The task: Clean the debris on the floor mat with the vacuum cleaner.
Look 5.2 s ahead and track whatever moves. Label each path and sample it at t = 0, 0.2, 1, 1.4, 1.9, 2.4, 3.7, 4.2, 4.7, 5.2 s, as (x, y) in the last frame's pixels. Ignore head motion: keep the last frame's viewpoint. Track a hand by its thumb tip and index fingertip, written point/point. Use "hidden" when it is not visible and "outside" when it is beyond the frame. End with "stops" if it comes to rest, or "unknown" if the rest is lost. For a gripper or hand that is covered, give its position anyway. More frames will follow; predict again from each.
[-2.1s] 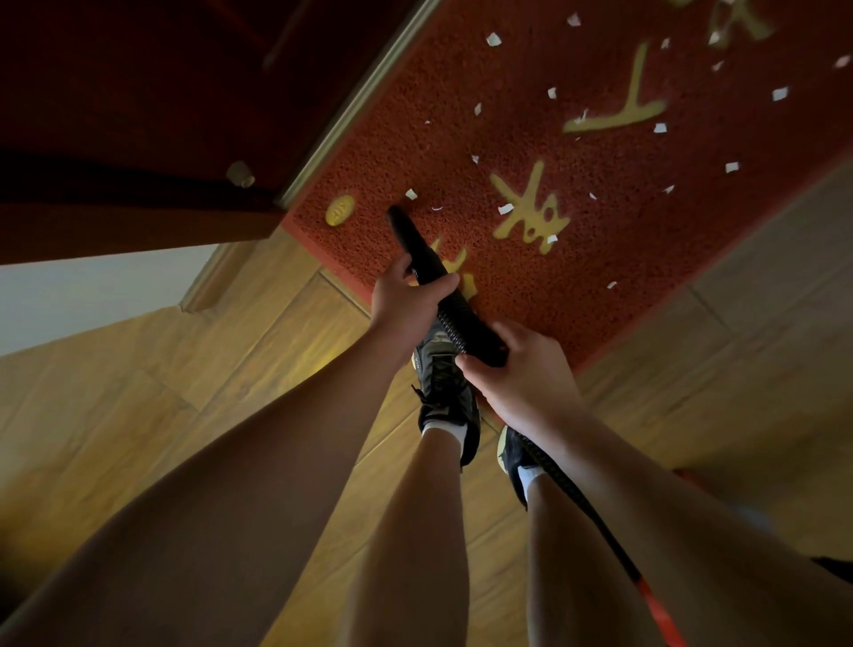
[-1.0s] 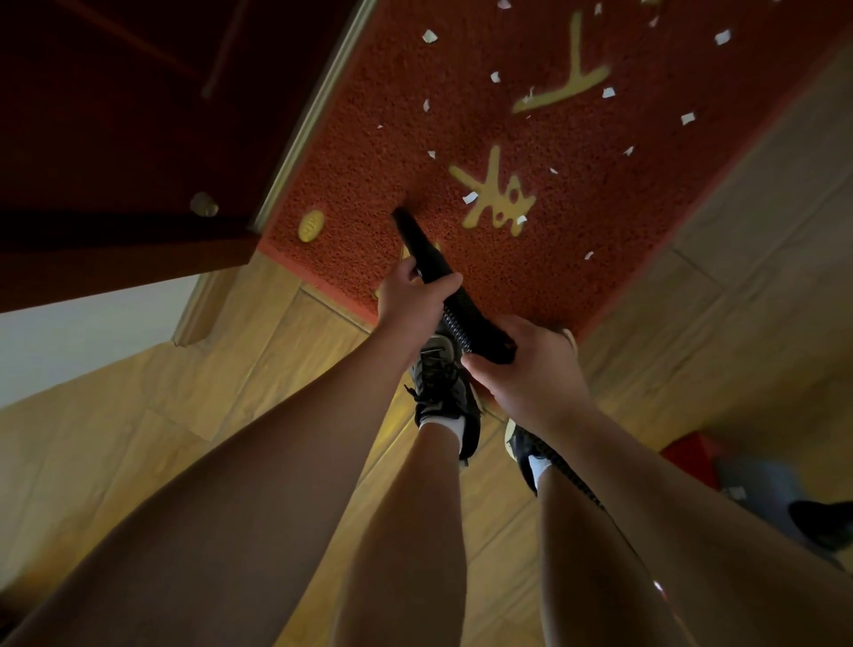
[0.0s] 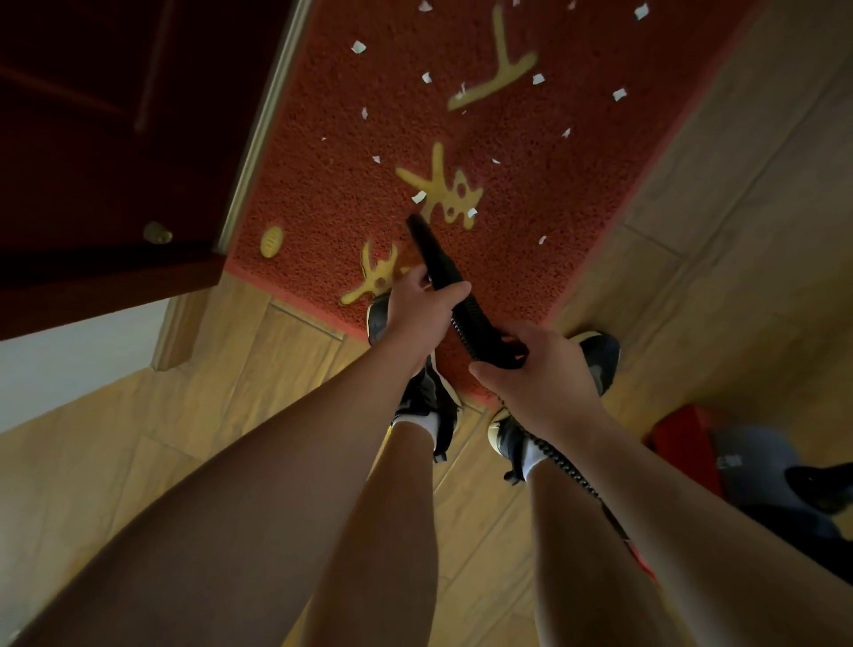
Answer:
black vacuum hose with nozzle: (464, 310) (486, 311) (588, 334) (603, 342) (584, 323) (542, 298) (464, 272) (444, 244) (426, 230) (389, 219)
left hand: (466, 279)/(454, 269) (495, 278)/(474, 269) (600, 309)/(574, 299) (603, 319)/(584, 309) (580, 298)/(574, 289) (545, 272)/(533, 265) (474, 247)/(462, 240) (452, 223)/(438, 213) (431, 209)/(414, 200) (396, 193)/(374, 190)
right hand: (474, 356)/(482, 338) (498, 363)/(506, 343) (598, 395)/(604, 366) (619, 398)/(627, 376) (601, 376)/(608, 345) (560, 347)/(560, 330) (484, 324)/(494, 328) (465, 293)/(485, 299) (448, 274)/(468, 282) (408, 259)/(424, 265)

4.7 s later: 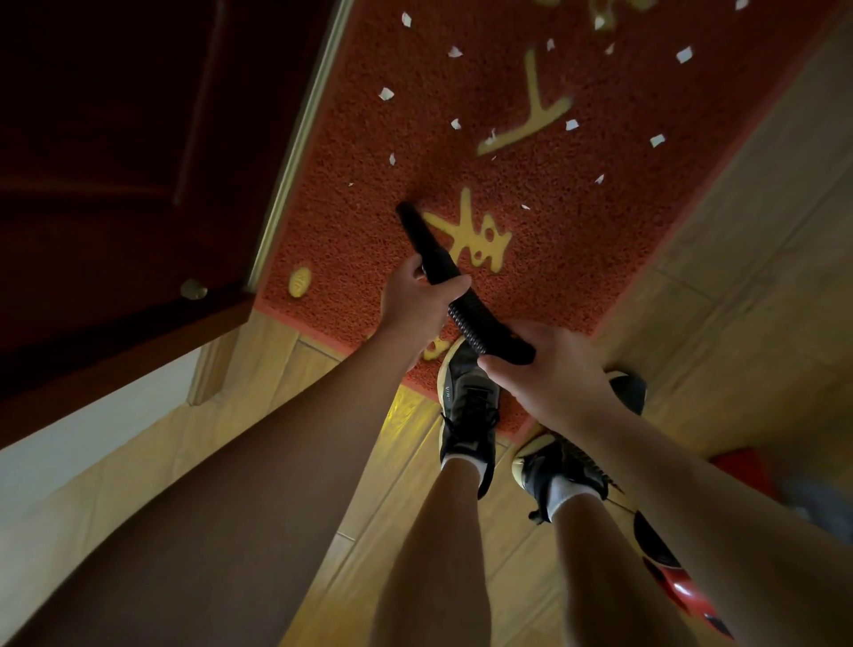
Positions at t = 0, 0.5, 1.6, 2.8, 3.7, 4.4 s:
black vacuum hose with nozzle: (461, 302) (424, 292) (429, 278) (475, 230) (550, 277) (590, 303)
left hand: (465, 276)/(447, 262) (430, 263)/(406, 251) (435, 253)/(419, 248) (488, 199)/(448, 193) (554, 250)/(536, 234) (604, 274)/(571, 261)
right hand: (485, 356)/(505, 364) (445, 341)/(461, 347) (445, 318)/(470, 333) (494, 265)/(516, 284) (574, 321)/(581, 340) (612, 347)/(614, 365)

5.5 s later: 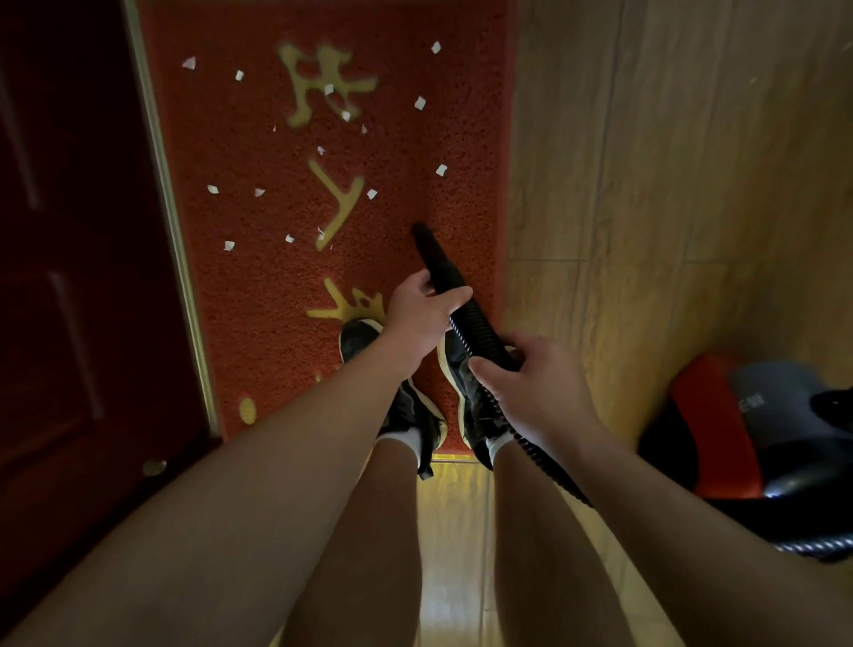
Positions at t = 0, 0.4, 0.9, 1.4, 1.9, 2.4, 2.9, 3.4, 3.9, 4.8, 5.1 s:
black vacuum hose with nozzle: (465, 313) (459, 300) (436, 280) (415, 277) (404, 289) (380, 311) (362, 315) (356, 310) (351, 308) (324, 306) (301, 302)
left hand: (465, 291)/(458, 282) (458, 281)/(453, 271) (435, 261)/(430, 250) (416, 258)/(409, 248) (406, 266)/(393, 256) (381, 284)/(374, 279) (363, 289)/(355, 279) (355, 287)/(347, 276) (352, 284)/(343, 273) (323, 284)/(315, 272) (303, 277)/(292, 266)
right hand: (474, 358)/(476, 355) (470, 346)/(471, 342) (446, 321)/(449, 313) (428, 317)/(432, 308) (415, 327)/(420, 315) (394, 347)/(400, 341) (381, 349)/(388, 346) (370, 344)/(379, 345) (364, 342)/(370, 340) (338, 339)/(350, 341) (321, 334)/(333, 338)

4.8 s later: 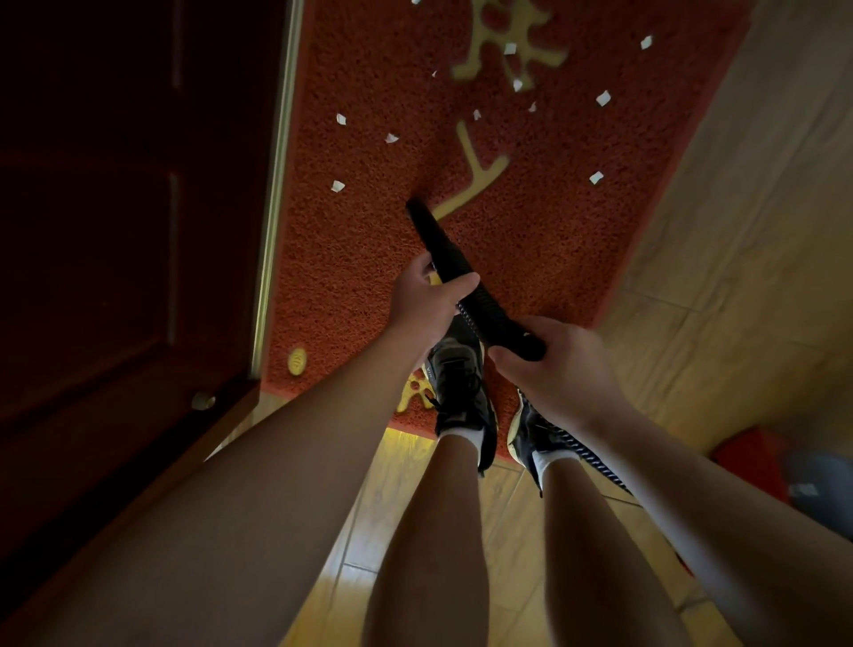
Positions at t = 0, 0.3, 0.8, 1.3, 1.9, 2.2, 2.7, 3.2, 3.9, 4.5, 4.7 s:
black vacuum hose with nozzle: (473, 300) (456, 291) (415, 274) (404, 272) (406, 244) (402, 223) (404, 222) (420, 238) (462, 253) (524, 285) (546, 294)
left hand: (471, 273)/(456, 254) (461, 262)/(445, 244) (420, 245)/(402, 233) (410, 240)/(388, 227) (408, 218)/(382, 197) (408, 197)/(385, 179) (410, 192)/(391, 176) (426, 210)/(403, 194) (470, 224)/(447, 204) (543, 256)/(500, 227) (563, 265)/(520, 233)
right hand: (497, 346)/(505, 350) (482, 336)/(489, 343) (440, 319)/(454, 323) (425, 315)/(447, 321) (422, 288)/(447, 297) (418, 266)/(447, 282) (418, 263)/(446, 281) (436, 282)/(457, 295) (475, 293)/(487, 300) (537, 325)/(539, 326) (560, 337)/(560, 341)

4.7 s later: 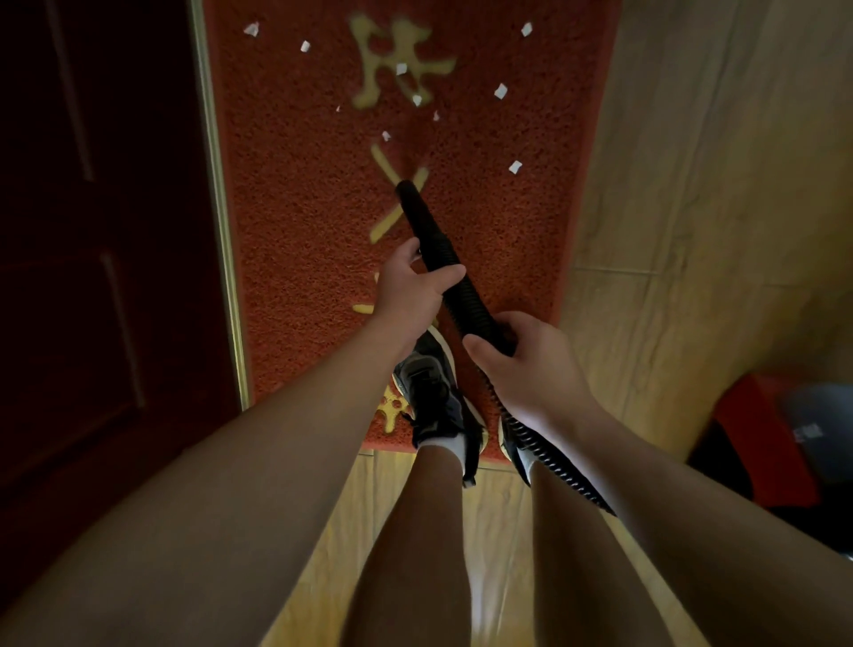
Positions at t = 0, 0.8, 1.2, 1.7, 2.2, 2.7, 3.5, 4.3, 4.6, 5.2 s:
black vacuum hose with nozzle: (460, 292) (549, 309) (561, 302) (549, 282) (531, 277) (553, 272) (553, 211) (576, 165) (589, 142) (585, 137)
left hand: (468, 260)/(435, 238) (551, 279)/(527, 251) (561, 275)/(551, 250) (556, 254)/(545, 229) (540, 250)/(537, 228) (553, 249)/(549, 230) (549, 194)/(543, 174) (575, 144)/(566, 122) (583, 122)/(571, 104) (583, 114)/(566, 98)
right hand: (472, 332)/(479, 335) (557, 355)/(560, 345) (569, 350)/(572, 338) (553, 331)/(559, 319) (535, 326)/(545, 310) (563, 317)/(570, 306) (567, 252)/(572, 248) (594, 203)/(596, 201) (608, 175)/(607, 174) (604, 168)/(602, 167)

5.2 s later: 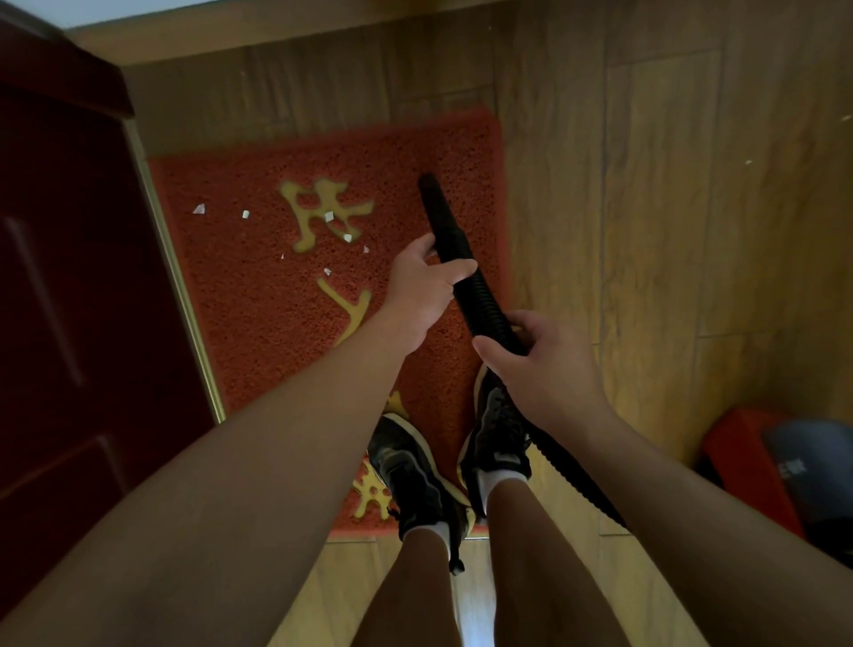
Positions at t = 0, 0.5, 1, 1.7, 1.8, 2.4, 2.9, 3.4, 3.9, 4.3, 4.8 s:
black vacuum hose with nozzle: (472, 289) (447, 325) (422, 354) (392, 366) (389, 365) (381, 362) (389, 344) (383, 338) (376, 325) (371, 318) (373, 313)
left hand: (471, 263)/(460, 242) (450, 292)/(424, 271) (425, 323)/(398, 300) (391, 339)/(376, 324) (386, 339)/(373, 324) (379, 335)/(359, 314) (388, 319)/(361, 292) (382, 314)/(359, 291) (375, 298)/(356, 278) (371, 292)/(348, 273) (373, 291)/(344, 268)
right hand: (480, 333)/(484, 324) (457, 373)/(462, 363) (435, 400)/(441, 388) (412, 407)/(426, 404) (406, 404)/(417, 397) (398, 404)/(404, 393) (403, 390)/(410, 376) (396, 383)/(403, 373) (389, 367)/(396, 355) (383, 358)/(390, 351) (382, 355)/(390, 348)

